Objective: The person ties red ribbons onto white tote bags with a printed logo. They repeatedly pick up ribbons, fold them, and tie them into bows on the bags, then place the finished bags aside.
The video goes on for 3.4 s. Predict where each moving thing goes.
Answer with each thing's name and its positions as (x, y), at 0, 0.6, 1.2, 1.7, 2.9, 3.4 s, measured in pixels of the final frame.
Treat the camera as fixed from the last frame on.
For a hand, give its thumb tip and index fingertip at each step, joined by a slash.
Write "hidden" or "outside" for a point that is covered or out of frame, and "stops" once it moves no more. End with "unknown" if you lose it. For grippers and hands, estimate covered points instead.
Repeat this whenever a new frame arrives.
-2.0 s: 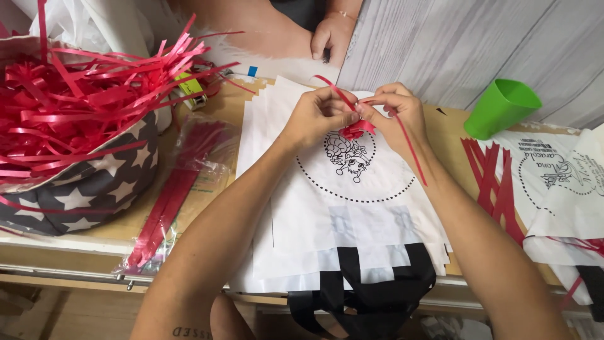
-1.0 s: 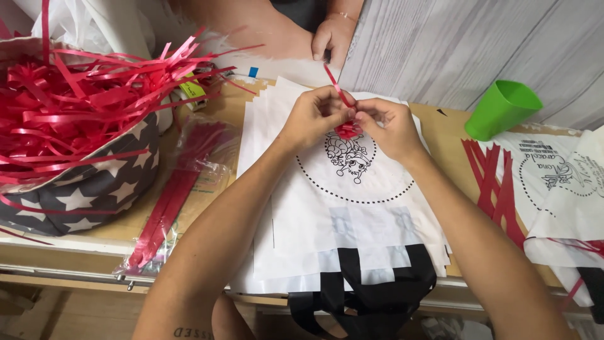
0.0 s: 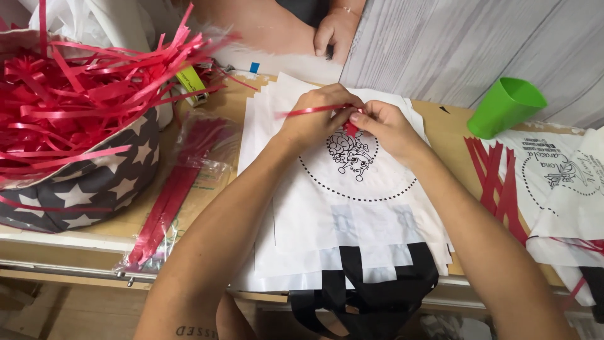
red ribbon pull bow: (351, 124) (352, 122) (346, 107) (351, 108) (344, 87) (353, 87)
left hand: (353, 110)/(360, 107) (353, 114)/(357, 110) (333, 97)/(336, 92) (331, 103)/(337, 100) (324, 95)/(328, 88) (340, 99)/(337, 98)
right hand: (353, 114)/(355, 119) (376, 111)/(372, 122) (375, 116)/(378, 108) (385, 126)/(384, 129) (408, 106)/(401, 110) (418, 86)/(411, 86)

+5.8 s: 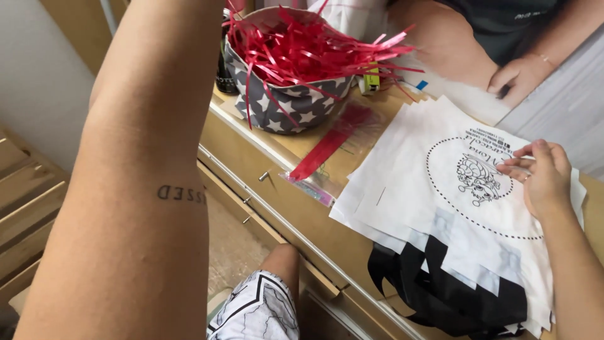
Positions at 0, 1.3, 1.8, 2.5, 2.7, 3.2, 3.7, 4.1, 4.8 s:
red ribbon pull bow: outside outside outside outside outside (594, 128) (515, 133) (513, 152) (474, 178)
right hand: (540, 140)/(532, 149) (513, 146)/(519, 149) (456, 150)/(466, 167) (472, 155)/(487, 176) (472, 154)/(486, 176) (484, 174)/(482, 186) (529, 142)/(505, 149) (502, 153)/(499, 170) (529, 147)/(526, 148)

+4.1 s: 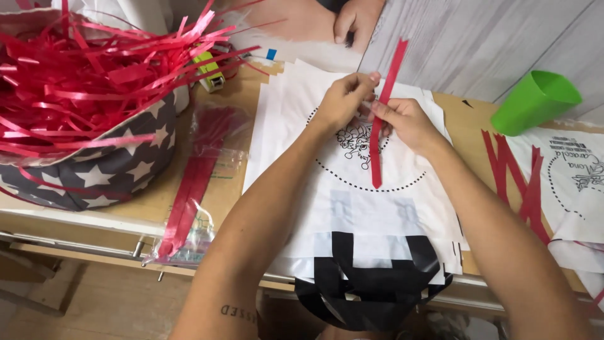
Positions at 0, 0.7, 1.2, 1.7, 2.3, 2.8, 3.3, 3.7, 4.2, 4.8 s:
red ribbon pull bow: (381, 109) (357, 147) (382, 133) (381, 116) (369, 91) (392, 128) (381, 125) (369, 122) (364, 121) (374, 126)
left hand: (380, 78)/(378, 87) (383, 100)/(376, 97) (371, 76)/(370, 79) (372, 71)/(370, 72) (361, 71)/(364, 68) (378, 87)/(382, 78) (381, 77)/(379, 73) (384, 80)/(382, 76) (385, 80)/(384, 76) (387, 78)/(387, 71)
right hand: (369, 102)/(373, 119) (389, 88)/(387, 88) (400, 79)/(398, 79) (384, 99)/(382, 98) (373, 106)/(371, 106) (380, 96)/(381, 91) (381, 94)/(384, 91) (374, 96)/(376, 93) (378, 95)/(377, 94) (380, 95)/(378, 95)

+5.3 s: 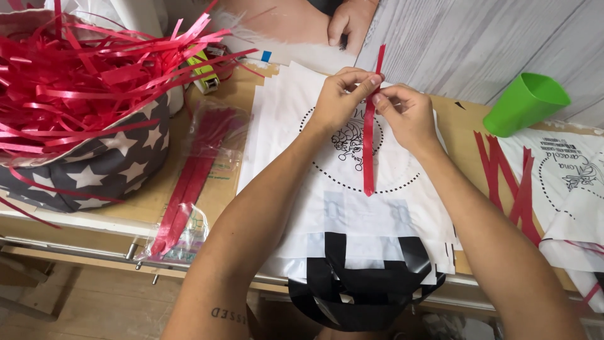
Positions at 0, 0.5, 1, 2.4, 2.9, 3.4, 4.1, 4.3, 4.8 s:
red ribbon pull bow: (369, 127) (374, 128) (373, 130) (367, 135) (388, 149) (394, 151) (381, 120) (383, 122) (381, 77)
left hand: (381, 78)/(381, 73) (381, 80)/(380, 78) (376, 80)/(377, 80) (387, 101)/(386, 100) (397, 148)/(392, 149) (399, 153)/(392, 155) (385, 115)/(383, 114) (393, 115)/(385, 113) (371, 71)/(371, 71)
right hand: (376, 94)/(373, 94) (376, 96)/(376, 97) (372, 96)/(372, 95) (385, 83)/(386, 88) (495, 38)/(491, 43) (518, 39)/(509, 42) (385, 99)/(385, 94) (382, 98)/(381, 98) (392, 82)/(394, 82)

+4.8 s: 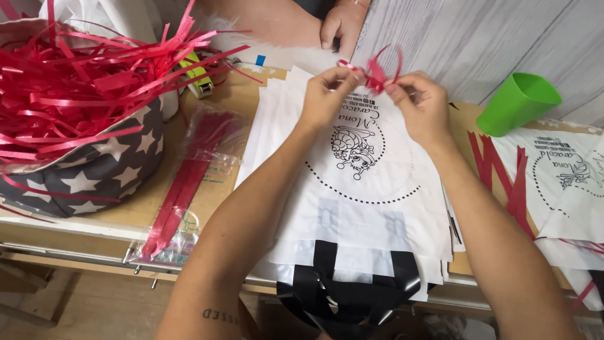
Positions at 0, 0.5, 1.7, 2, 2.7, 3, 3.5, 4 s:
red ribbon pull bow: (376, 78) (363, 81) (359, 89) (355, 87) (367, 107) (370, 111) (378, 107) (378, 108)
left hand: (366, 73)/(366, 73) (334, 57)/(334, 65) (338, 65)/(334, 68) (334, 62)/(330, 62) (364, 88)/(361, 87) (376, 91)/(368, 87) (372, 84)/(370, 84) (378, 89)/(380, 95)
right hand: (386, 84)/(389, 84) (384, 91)/(383, 94) (373, 106)/(375, 104) (373, 104)/(374, 105) (373, 108)/(380, 108) (374, 98)/(379, 98) (372, 98)/(380, 95) (375, 100)/(381, 100)

